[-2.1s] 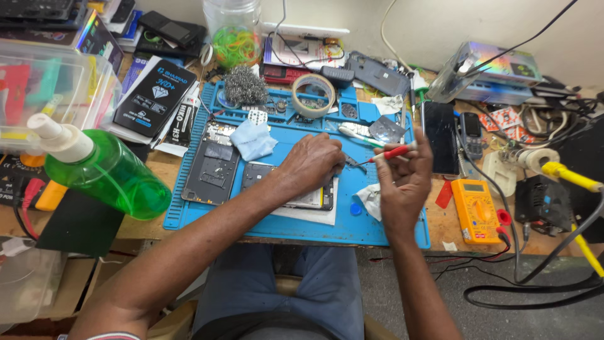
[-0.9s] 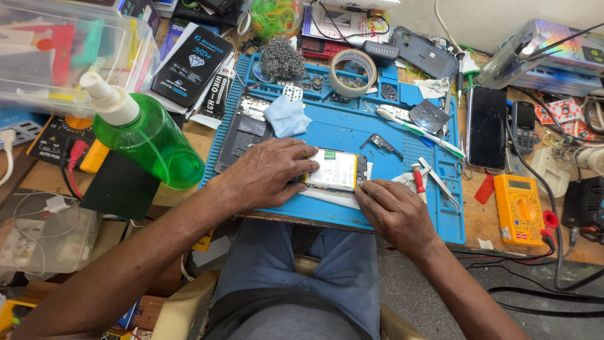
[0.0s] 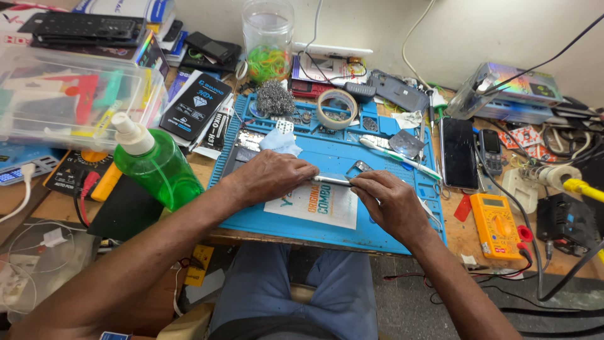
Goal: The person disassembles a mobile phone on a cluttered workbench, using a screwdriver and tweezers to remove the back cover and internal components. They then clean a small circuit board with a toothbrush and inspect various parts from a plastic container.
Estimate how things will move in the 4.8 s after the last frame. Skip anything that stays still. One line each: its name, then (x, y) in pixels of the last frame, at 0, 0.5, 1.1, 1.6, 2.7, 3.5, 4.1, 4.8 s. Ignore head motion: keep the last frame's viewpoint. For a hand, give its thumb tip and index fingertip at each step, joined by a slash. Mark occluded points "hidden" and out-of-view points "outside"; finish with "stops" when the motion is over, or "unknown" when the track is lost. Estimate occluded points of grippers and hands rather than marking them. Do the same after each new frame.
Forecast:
opened phone with white battery: (310, 178) (322, 190) stops
blue plastic pry pick: (375, 213) (375, 213) (375, 213) (375, 209) (360, 191) stops
left hand: (304, 178)/(316, 170) (313, 188)/(320, 178) (322, 195)/(317, 185) (322, 193)/(319, 182) stops
right hand: (354, 192)/(352, 181) (411, 193)/(413, 188) (409, 179)/(407, 172) (374, 218)/(375, 207) (364, 196)/(359, 183) stops

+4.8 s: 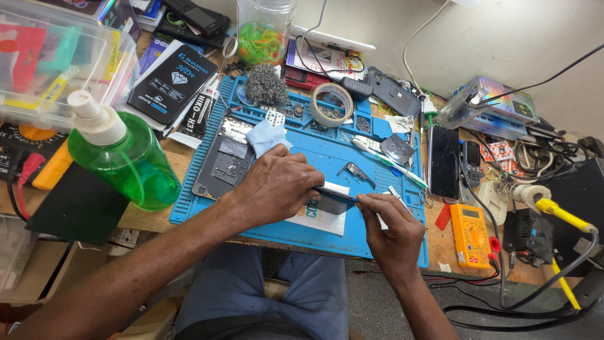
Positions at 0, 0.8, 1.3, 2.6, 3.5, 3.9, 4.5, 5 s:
opened phone with white battery: (314, 194) (312, 194) (317, 194) (309, 190) (315, 192) (316, 191) (302, 212) (303, 197)
blue plastic pry pick: (355, 199) hidden hidden (351, 193) hidden hidden (375, 180) (390, 193)
black speaker module: hidden hidden hidden hidden hidden hidden (341, 223) (343, 208)
left hand: (315, 197)/(312, 189) (317, 200)/(314, 188) (318, 198)/(315, 188) (319, 199)/(316, 187) (318, 199)/(314, 187) (317, 196)/(313, 185) (295, 221)/(308, 212) (289, 221)/(309, 206)
right hand: (361, 206)/(361, 197) (345, 200)/(343, 189) (359, 196)/(351, 184) (342, 199)/(341, 192) (356, 179)/(356, 182) (365, 176)/(364, 179) (361, 180)/(365, 178) (387, 197)/(389, 188)

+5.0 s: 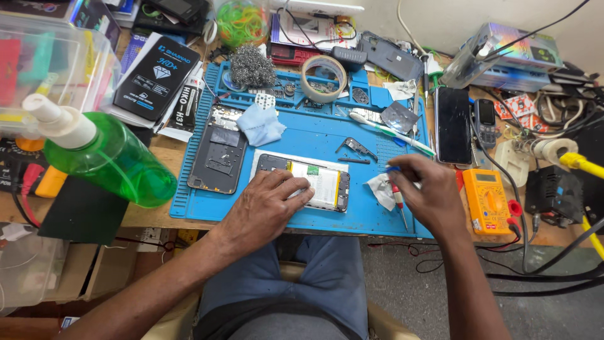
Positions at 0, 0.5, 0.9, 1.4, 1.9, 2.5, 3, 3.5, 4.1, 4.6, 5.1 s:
red-handled screwdriver: (398, 198) (394, 189) (430, 177) (396, 169) (396, 169) (390, 171) (385, 171) (388, 185) (424, 166) stops
blue plastic pry pick: (394, 170) (402, 181) (408, 189) stops
black speaker module: (343, 191) (342, 193) (342, 193) (342, 193) (342, 193) (342, 193) (342, 193) (388, 180) stops
left hand: (291, 209)/(309, 192) (313, 217)/(325, 180) (316, 216)/(328, 179) (315, 218)/(326, 181) (316, 219)/(326, 180) (316, 216)/(331, 180) (317, 216)/(332, 179) (315, 215)/(328, 176) (308, 216)/(315, 176) stops
right hand: (391, 175)/(392, 165) (393, 201)/(400, 188) (415, 185)/(435, 162) (378, 177)/(417, 153) (380, 175)/(416, 155) (382, 173)/(407, 157) (380, 173)/(405, 157) (373, 197)/(363, 182) (403, 175)/(401, 167) (418, 177)/(423, 155) (431, 194)/(428, 177)

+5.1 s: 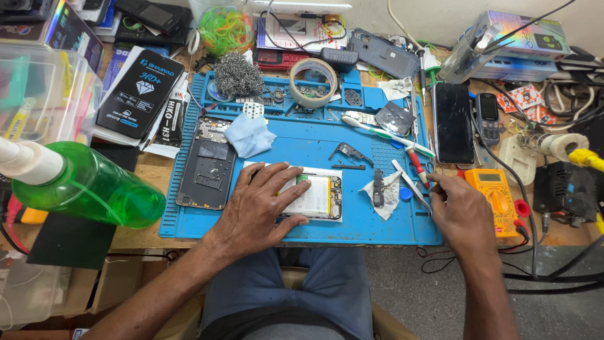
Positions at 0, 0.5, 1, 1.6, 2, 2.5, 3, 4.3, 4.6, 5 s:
metal tweezers: (412, 185) (412, 185) (412, 185) (412, 185) (421, 186) (385, 182) (374, 192) (379, 186) (378, 180) (379, 177)
left hand: (305, 222)/(307, 184) (319, 224)/(328, 180) (321, 214)/(335, 184) (314, 211)/(325, 183) (321, 225)/(332, 181) (321, 223)/(329, 180) (321, 221)/(329, 180) (317, 223)/(329, 183) stops
right hand: (434, 193)/(431, 175) (420, 200)/(421, 184) (413, 205)/(415, 187) (447, 191)/(452, 178) (426, 204)/(426, 183) (365, 189)/(365, 181) (355, 193)/(355, 182) (355, 185)/(356, 182) (354, 181)/(355, 176) (355, 179)/(355, 175)

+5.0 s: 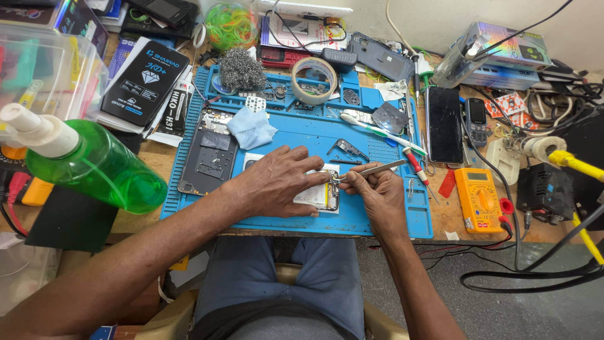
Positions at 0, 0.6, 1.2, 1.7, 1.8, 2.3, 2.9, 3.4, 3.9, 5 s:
metal tweezers: (374, 170) (379, 153) (377, 198) (378, 195) (376, 195) (379, 202) (372, 201) (358, 215) (344, 222) (351, 216)
right hand: (350, 175)/(350, 172) (353, 153)/(351, 152) (353, 197)/(355, 188) (350, 194)/(351, 183) (352, 194)/(352, 186) (354, 197)/(357, 191) (345, 198)/(350, 195) (335, 204)/(340, 201) (328, 202)/(340, 205) (331, 197)/(339, 194)

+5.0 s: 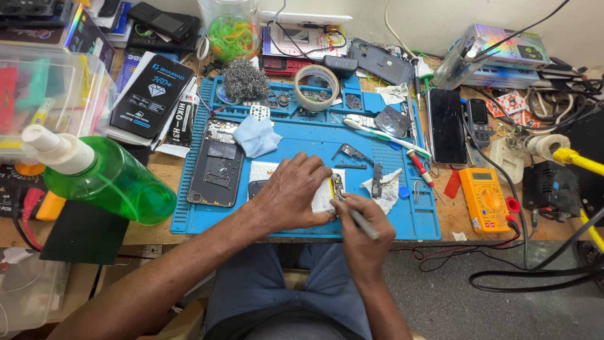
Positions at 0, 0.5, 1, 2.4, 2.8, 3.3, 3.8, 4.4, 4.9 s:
metal tweezers: (359, 219) (380, 212) (376, 221) (380, 205) (431, 192) hidden hidden hidden hidden
small circuit board: (338, 188) (338, 188) (339, 190) (339, 187) (344, 159) (348, 159) (349, 164) (344, 197) (327, 206)
left hand: (328, 216)/(327, 174) (328, 218)/(326, 173) (328, 219)/(326, 174) (340, 205)/(338, 178) (344, 167)/(341, 164) (336, 172)/(338, 166) (340, 178)/(343, 167) (332, 199)/(338, 188) (315, 208)/(319, 199)
right hand: (338, 201)/(346, 198) (350, 205)/(355, 201) (349, 210)/(353, 206) (351, 195)/(356, 192) (399, 198)/(426, 174) (367, 177)/(368, 160) (364, 170)/(362, 160) (357, 206)/(358, 195) (344, 213)/(341, 203)

